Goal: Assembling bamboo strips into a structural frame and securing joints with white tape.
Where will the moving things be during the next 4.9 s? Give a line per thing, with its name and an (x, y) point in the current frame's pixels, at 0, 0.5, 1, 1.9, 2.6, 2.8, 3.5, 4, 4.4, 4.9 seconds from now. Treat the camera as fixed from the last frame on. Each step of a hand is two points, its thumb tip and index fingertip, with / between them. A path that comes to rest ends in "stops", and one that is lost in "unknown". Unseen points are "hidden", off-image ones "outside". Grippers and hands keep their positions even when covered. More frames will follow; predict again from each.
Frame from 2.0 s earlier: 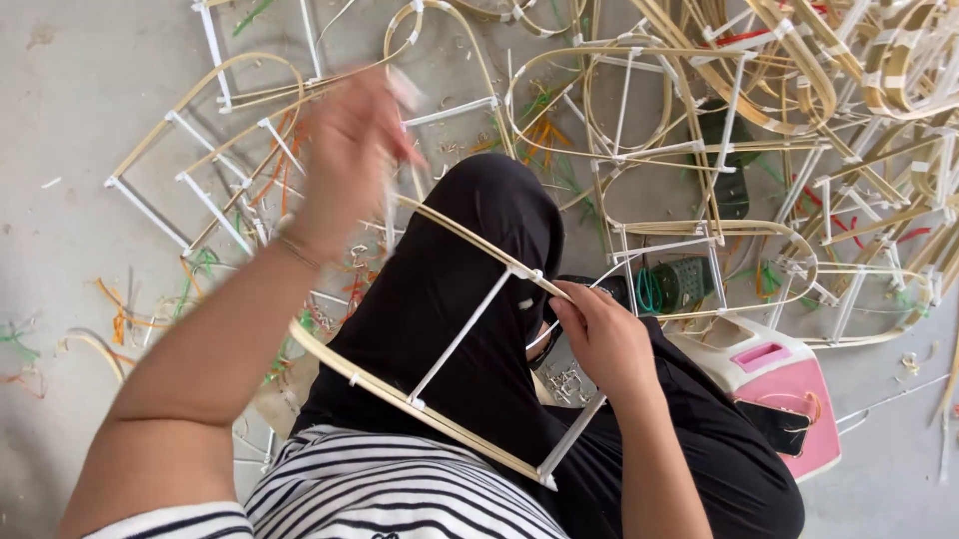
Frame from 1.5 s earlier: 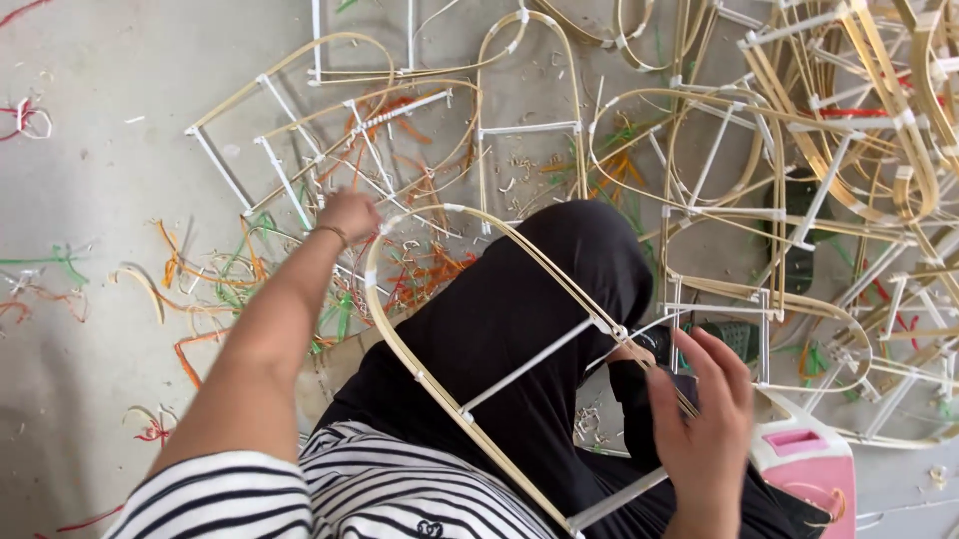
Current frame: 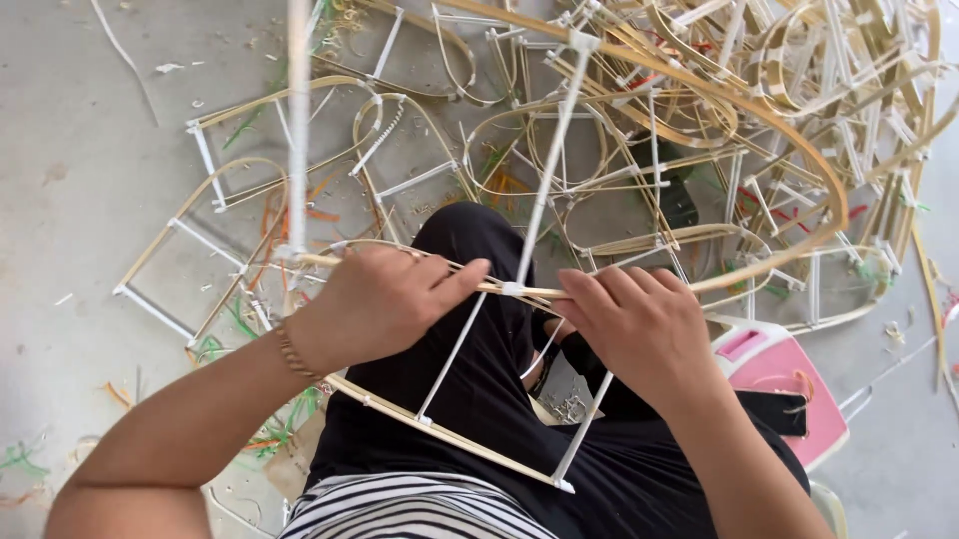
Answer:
single arched bamboo frame with white crossbars: (551, 165) (617, 199) (618, 280) (691, 238) (696, 166) (688, 172) (648, 168) (673, 146) (819, 131) (697, 139)
white tape strip with curled ends: (551, 165) (606, 191) (566, 260) (618, 215) (605, 142) (596, 140) (571, 153) (646, 152) (639, 135) (629, 114)
left hand: (441, 290)/(479, 266) (485, 308)/(521, 272) (560, 263)/(570, 196) (574, 348)/(553, 326) (631, 259)/(600, 242) (636, 248)/(603, 236) (531, 309)/(519, 270) (549, 267)/(591, 262) (734, 214)/(841, 90) (595, 297)/(597, 258)
right hand: (561, 304)/(568, 276) (585, 304)/(607, 296) (582, 363)/(607, 352) (616, 364)/(641, 368) (655, 271)/(663, 289) (657, 266)/(658, 279) (597, 421)/(637, 421) (822, 184)/(896, 128) (755, 273)/(776, 269) (628, 310)/(660, 306)

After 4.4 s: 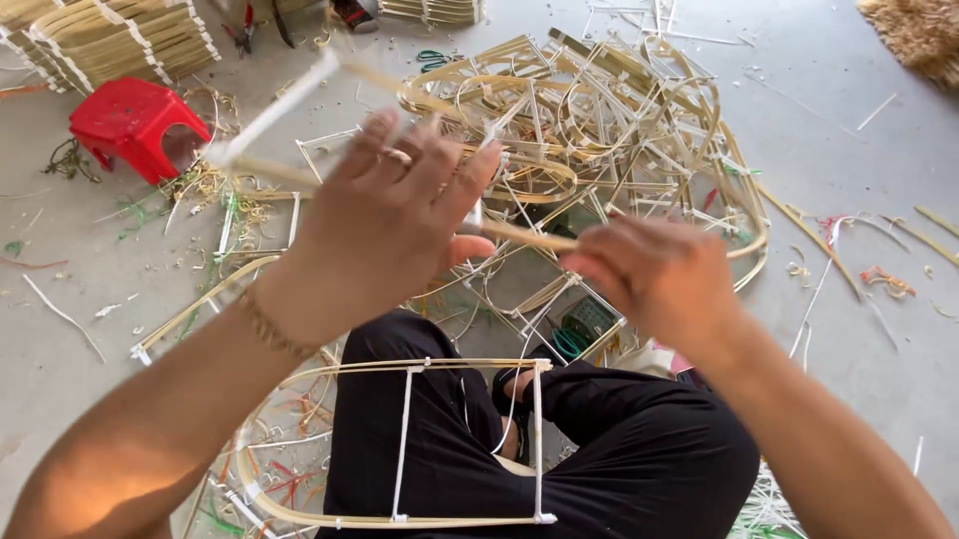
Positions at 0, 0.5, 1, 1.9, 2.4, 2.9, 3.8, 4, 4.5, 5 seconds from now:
single arched bamboo frame with white crossbars: (435, 172) (416, 195) (326, 199) (466, 266) (382, 348) (485, 353) (463, 347) (474, 353) (408, 318) (316, 337)
bent bamboo strip piece: (719, 255) (771, 290) (609, 307) (719, 204) (802, 126) (802, 126) (802, 126) (802, 126) (802, 126) hidden
white tape strip with curled ends: (439, 195) (421, 184) (350, 154) hidden hidden hidden (669, 345) (618, 341) (588, 304) (713, 371)
left hand: (492, 230)/(493, 130) (464, 330)/(453, 298) (457, 264)/(450, 232) (477, 294)/(487, 259) (539, 432)/(562, 315) (529, 415)/(495, 401) (525, 443)/(556, 404) (521, 448)/(519, 420) (447, 456)/(431, 426) (157, 330)/(160, 344)
right hand: (566, 262)/(587, 251) (498, 329)/(521, 315) (481, 285)/(464, 284) (827, 210)/(844, 166) (545, 375)/(534, 338) (584, 396)/(592, 373) (787, 211)/(753, 282) (724, 231)/(723, 211) (486, 452)/(505, 425) (795, 372)/(745, 385)

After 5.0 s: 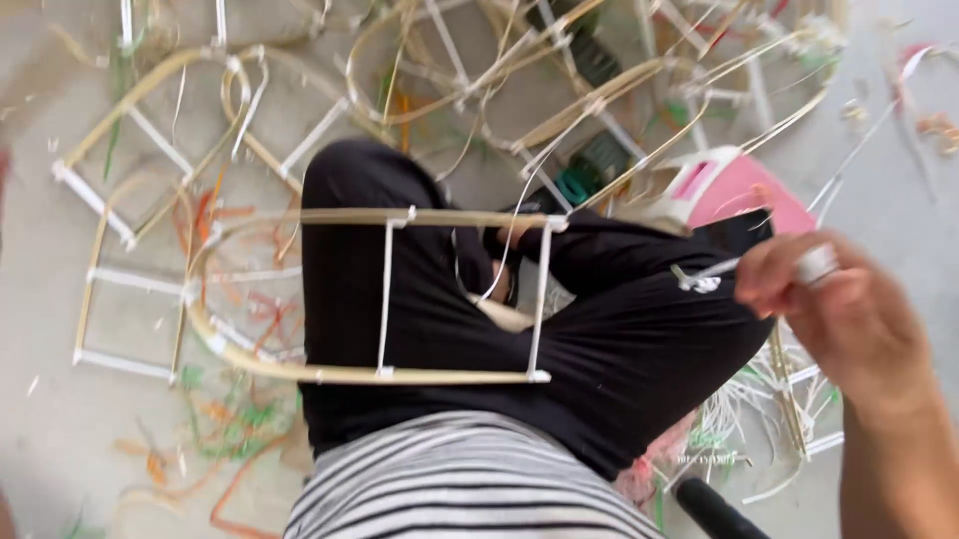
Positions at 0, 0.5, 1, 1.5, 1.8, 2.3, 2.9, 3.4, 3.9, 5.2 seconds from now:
stacked U-shaped bamboo frames with white crossbars: (382, 296) (382, 296) (402, 277) (458, 274) (458, 279) (457, 280) (454, 280) (461, 281) (458, 271) (458, 271)
single arched bamboo frame with white crossbars: (246, 213) (165, 216) stops
white tape strip with curled ends: (734, 269) (708, 275) (540, 260) (462, 273) (466, 281) (480, 302) (468, 285) (481, 276) (489, 261) (527, 254)
left hand: (72, 213)/(85, 229) (383, 192)/(387, 164) (409, 202)/(409, 195) (472, 210)/(471, 197) (465, 209)/(469, 201) (457, 214)/(464, 206) (456, 213)/(466, 205) (465, 226)/(476, 214) (491, 253)/(494, 248) (501, 289)/(512, 285)
right hand: (840, 275)/(769, 285) (815, 256)/(756, 234) (585, 199)/(548, 216) (465, 248)/(457, 266) (466, 259)/(459, 276) (461, 273)/(462, 290) (482, 257)/(465, 278) (476, 272)/(465, 286) (479, 283)/(484, 268) (561, 232)/(556, 219)

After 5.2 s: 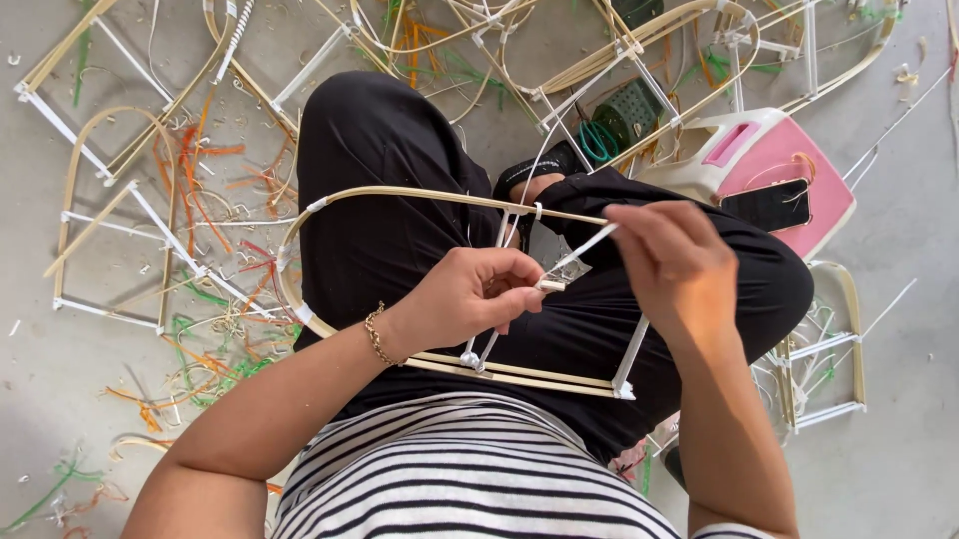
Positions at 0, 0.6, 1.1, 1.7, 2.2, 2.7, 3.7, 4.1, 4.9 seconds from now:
stacked U-shaped bamboo frames with white crossbars: (487, 284) (487, 284) (487, 284) (487, 284) (505, 301) stops
white tape strip with curled ends: (566, 260) (559, 289) (550, 293) (523, 291) (515, 279) (510, 278) (505, 280) stops
left hand: (534, 299)/(546, 292) (548, 286)/(558, 288) (536, 291)/(538, 264) (500, 238)/(524, 217) (514, 238)/(517, 228) (519, 244)/(532, 231) (525, 241)/(526, 232) (507, 245)/(521, 236) (516, 261)/(513, 253)
right hand: (607, 239)/(604, 224) (562, 282)/(551, 242) (559, 294)/(547, 279) (525, 286)/(531, 279) (516, 275)/(518, 275) (507, 277)/(511, 277) stops

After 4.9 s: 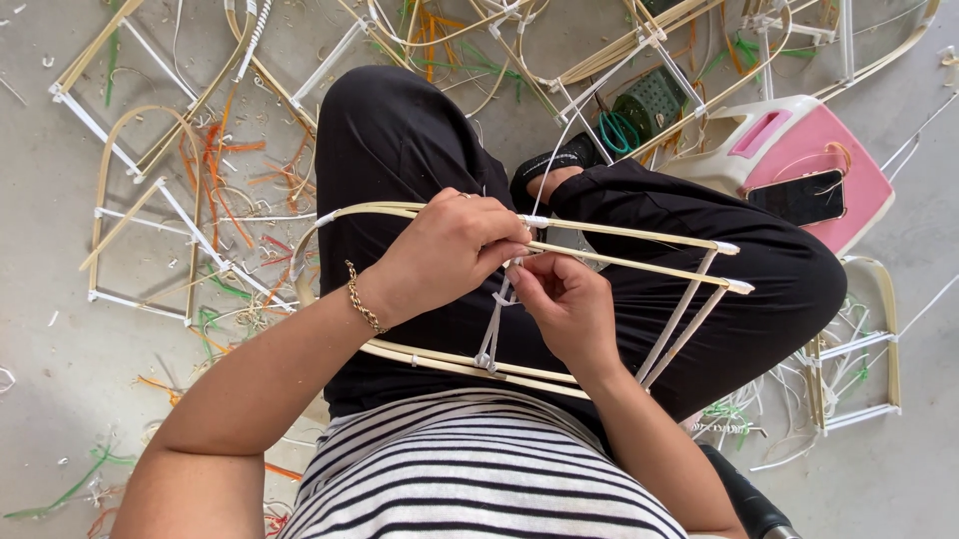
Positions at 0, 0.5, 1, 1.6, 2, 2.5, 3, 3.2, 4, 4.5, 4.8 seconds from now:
stacked U-shaped bamboo frames with white crossbars: (505, 295) (505, 294) (501, 292) (513, 313) (507, 308) (512, 320) (509, 311) (511, 310) (503, 302) (497, 304) (495, 306)
white tape strip with curled ends: (509, 274) (517, 272) (531, 289) (544, 251) (520, 256) (538, 267) (525, 272) (522, 295) (523, 245) (507, 265) (507, 250)
left hand: (523, 253)/(520, 245) (523, 254)/(525, 247) (527, 253)/(525, 246) (516, 275)/(546, 259) (514, 271)/(516, 264) (523, 293)/(523, 288) (508, 304)/(509, 298) (511, 298)/(519, 290) (516, 240)/(515, 236) (514, 242)/(513, 239) (510, 242)/(507, 240)
right hand: (514, 271)/(517, 274) (537, 260)/(538, 254) (534, 304)/(521, 305) (541, 194)/(528, 216) (545, 245)/(537, 225) (559, 261)/(549, 226) (573, 255)/(576, 236) (572, 253)/(572, 232) (511, 261)/(515, 266) (517, 273)/(522, 261) (504, 267)/(505, 263)

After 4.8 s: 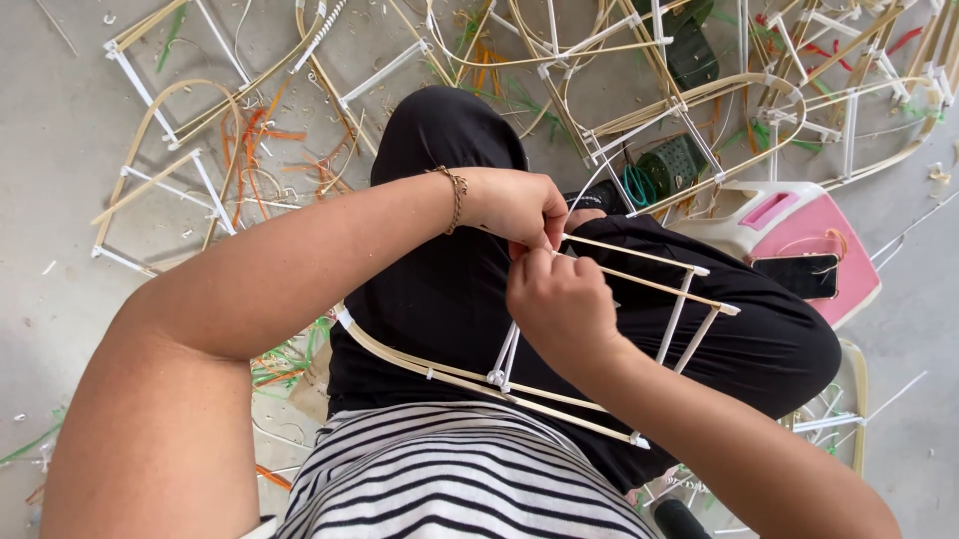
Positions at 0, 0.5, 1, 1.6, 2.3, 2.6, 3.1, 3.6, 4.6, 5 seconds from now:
stacked U-shaped bamboo frames with white crossbars: (520, 314) (515, 319) (518, 314) (528, 307) (530, 316) (536, 314) (542, 313) (535, 317) (543, 318) (532, 315)
white tape strip with curled ends: (542, 262) (528, 292) (535, 298) (546, 296) (559, 275) (566, 271) (572, 276) (576, 268) (580, 272) (556, 288)
left hand: (546, 255)/(543, 252) (540, 262)/(537, 261) (543, 261)/(542, 259) (549, 258)/(556, 257) (579, 295)/(569, 268) (580, 280)/(559, 265) (568, 280)/(562, 270) (572, 284)/(567, 278) (571, 267)/(578, 260) (555, 255)/(566, 253)
right hand: (537, 277)/(539, 274) (558, 331)/(554, 322) (545, 364)/(526, 309) (555, 313)/(541, 296) (587, 277)/(573, 279) (578, 259)/(561, 257) (575, 298)/(582, 278) (583, 265)/(583, 267) (597, 266)/(603, 260) (570, 333)/(565, 315)

